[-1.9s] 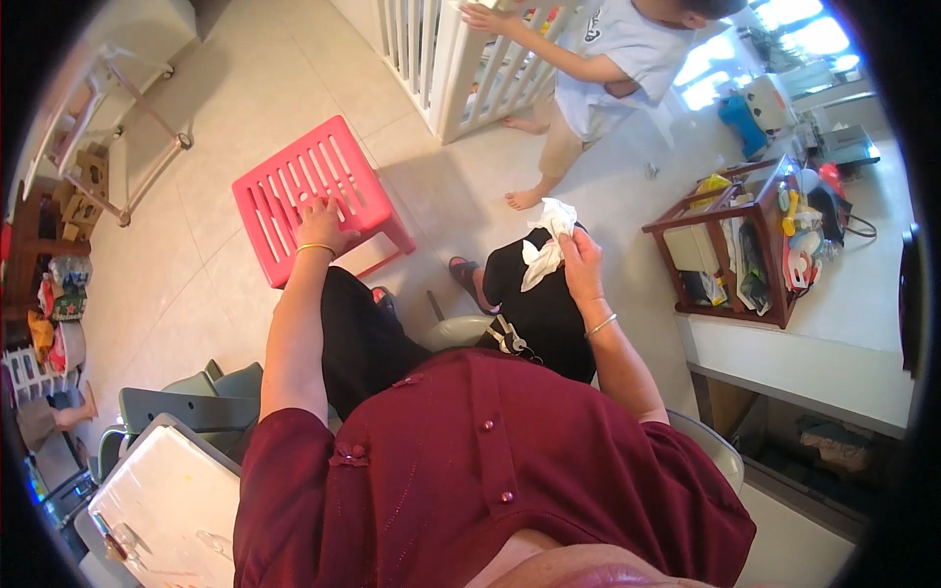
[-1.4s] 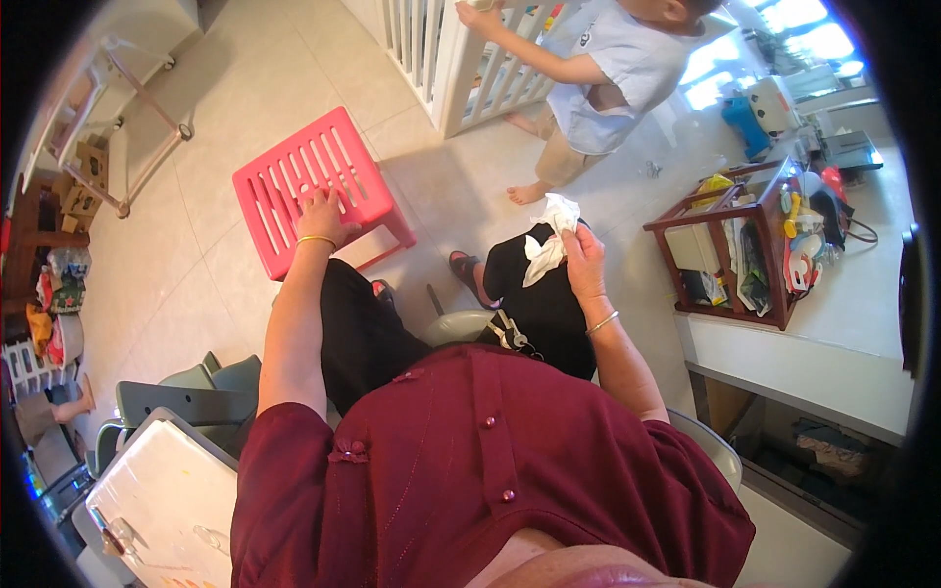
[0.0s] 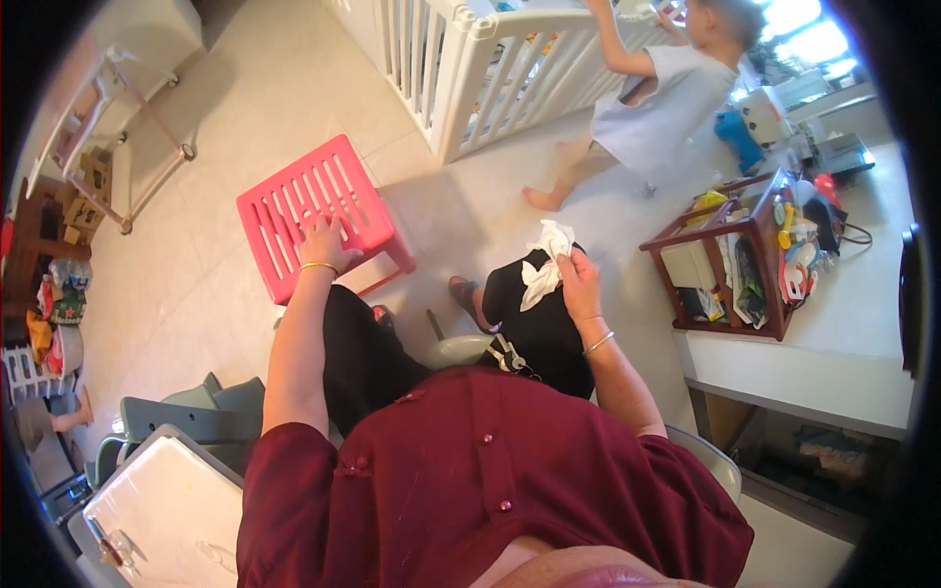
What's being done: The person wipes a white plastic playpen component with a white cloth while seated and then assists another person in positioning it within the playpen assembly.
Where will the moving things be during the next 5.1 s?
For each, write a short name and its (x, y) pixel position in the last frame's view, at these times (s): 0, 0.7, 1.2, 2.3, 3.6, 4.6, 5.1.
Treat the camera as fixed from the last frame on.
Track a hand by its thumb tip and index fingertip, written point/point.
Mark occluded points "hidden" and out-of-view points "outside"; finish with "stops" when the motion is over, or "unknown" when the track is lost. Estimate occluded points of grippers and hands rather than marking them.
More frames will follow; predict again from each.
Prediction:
white cloth: (545, 260) (544, 260) (549, 261) (499, 15) (483, 44) (424, 161) (458, 243)
white slatted playpen panel: (419, 66) (419, 66) (419, 66) (396, 44) (414, 46) (422, 72) (422, 72)
left hand: (357, 255)/(336, 218) (356, 255)/(334, 219) (355, 234)/(331, 208) (346, 224)/(319, 206) (347, 220)/(320, 201) (341, 217)/(314, 199) unknown
right hand: (560, 255)/(555, 254) (558, 254)/(557, 258) (561, 257)/(556, 256) (440, 16)/(444, 14) (469, 19)/(479, 11) (409, 124)/(405, 134) (444, 208)/(442, 217)

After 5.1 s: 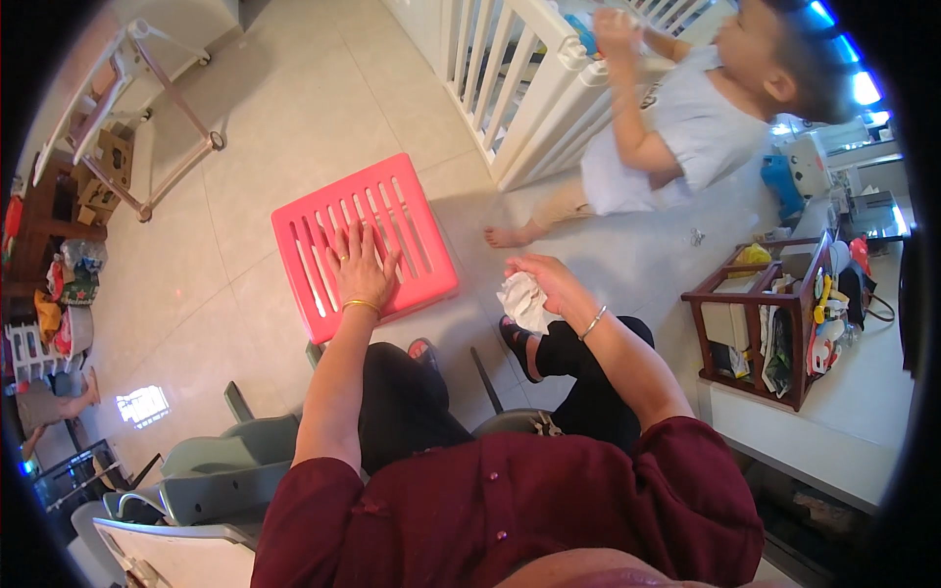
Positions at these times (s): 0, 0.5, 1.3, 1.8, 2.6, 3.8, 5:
white cloth: (523, 300) (514, 356) (494, 356) (506, 350) (545, 368) (552, 91) (631, 98)
white slatted playpen panel: (496, 81) (496, 81) (496, 81) (496, 81) (496, 81) (487, 129) (496, 136)
right hand: (513, 259)/(509, 268) (508, 319)/(502, 324) (485, 319)/(478, 325) (497, 313)/(490, 318) (544, 323)/(529, 317) (532, 83)/(549, 72) (616, 57)/(618, 53)

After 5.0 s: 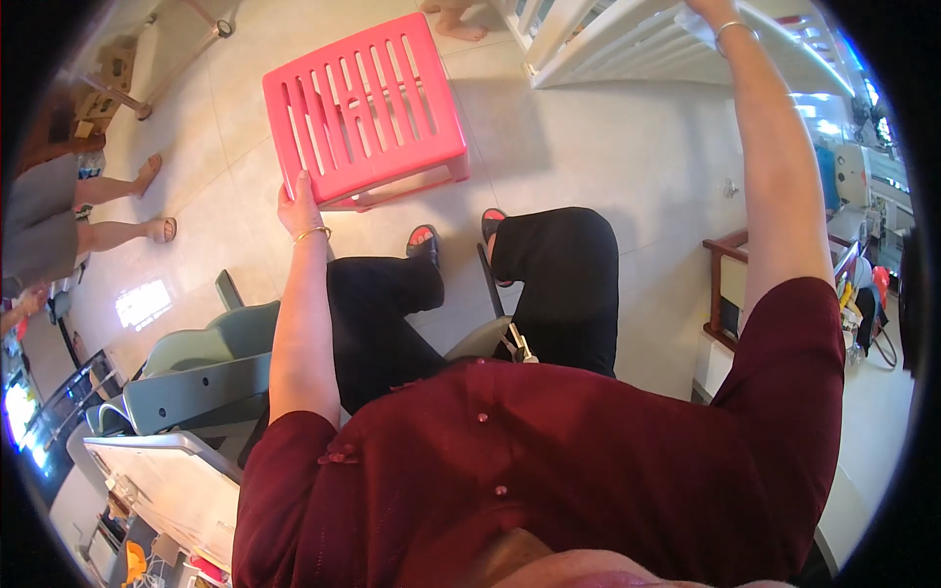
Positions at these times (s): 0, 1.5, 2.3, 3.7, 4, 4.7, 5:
white cloth: (694, 25) outside hidden hidden (756, 282) (681, 230) (654, 214)
white slatted playpen panel: (537, 24) outside outside (846, 257) (565, 92) (306, 87) (360, 116)
left hand: (301, 169)/(295, 174) (400, 156)/(379, 120) (401, 158)/(371, 133) unknown

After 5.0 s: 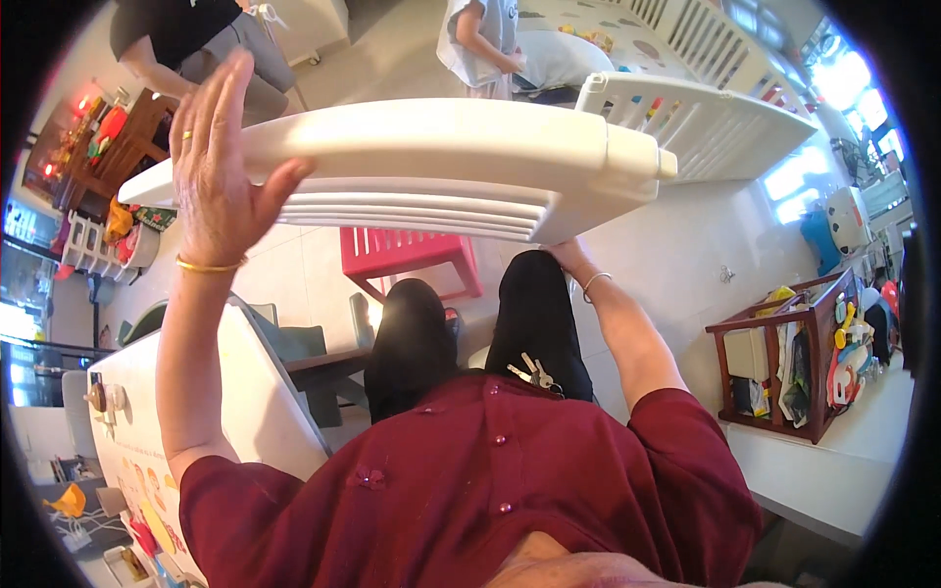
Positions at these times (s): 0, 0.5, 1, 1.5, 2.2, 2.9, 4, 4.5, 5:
white cloth: (613, 255) (591, 258) (473, 102) (301, 117) (393, 74) (352, 88) (411, 37) (460, 17) hidden
white slatted playpen panel: (412, 173) (412, 168) (381, 160) (398, 159) (380, 154) (345, 164) (403, 124) (407, 124) (361, 128)
left hand: (315, 146)/(258, 65) (264, 129)/(245, 116) (284, 79)/(270, 94) (260, 80)/(265, 88) (269, 62)/(264, 73) (280, 58)/(275, 75) (427, 58)/(418, 16) (478, 56)/(473, 26) (224, 91)/(210, 71)
right hand: (539, 244)/(542, 232) (585, 219)/(582, 210) (552, 96)/(526, 68) (336, 126)/(307, 103) (450, 81)/(444, 48) (394, 56)/(378, 30) (537, 84)/(532, 64) (535, 43)/(528, 39) (574, 41)/(561, 34)

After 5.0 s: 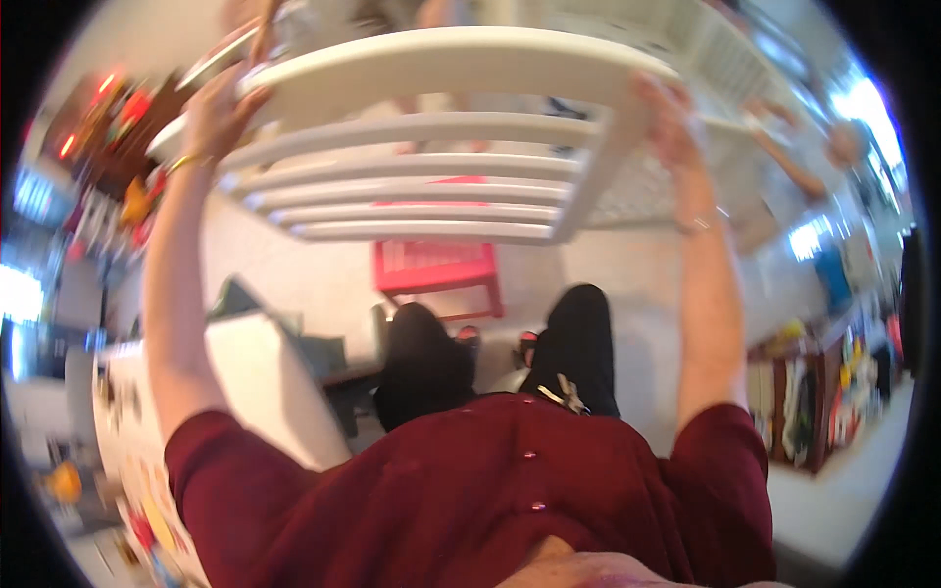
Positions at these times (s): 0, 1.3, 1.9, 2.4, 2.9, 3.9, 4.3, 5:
white cloth: hidden (171, 131) (500, 14) (481, 54) (218, 63) (551, 161) (562, 220) (575, 355)
white slatted playpen panel: (419, 147) (429, 135) (425, 149) (419, 160) (411, 164) (524, 254) (484, 215) (495, 350)
left hand: (268, 85)/(252, 61) (188, 117)/(189, 116) (537, 73)/(491, 23) (420, 41)/outside (227, 65)/(230, 58) (473, 223)/(479, 182) (609, 77)/(599, 26) (459, 366)/(482, 328)
right hand: (640, 86)/(625, 76) (619, 73)/(607, 70) (622, 74)/(612, 68) (619, 74)/(608, 69) (626, 64)/(613, 64) (704, 182)/(695, 171) (826, 142)/(813, 117) (672, 476)/(613, 310)

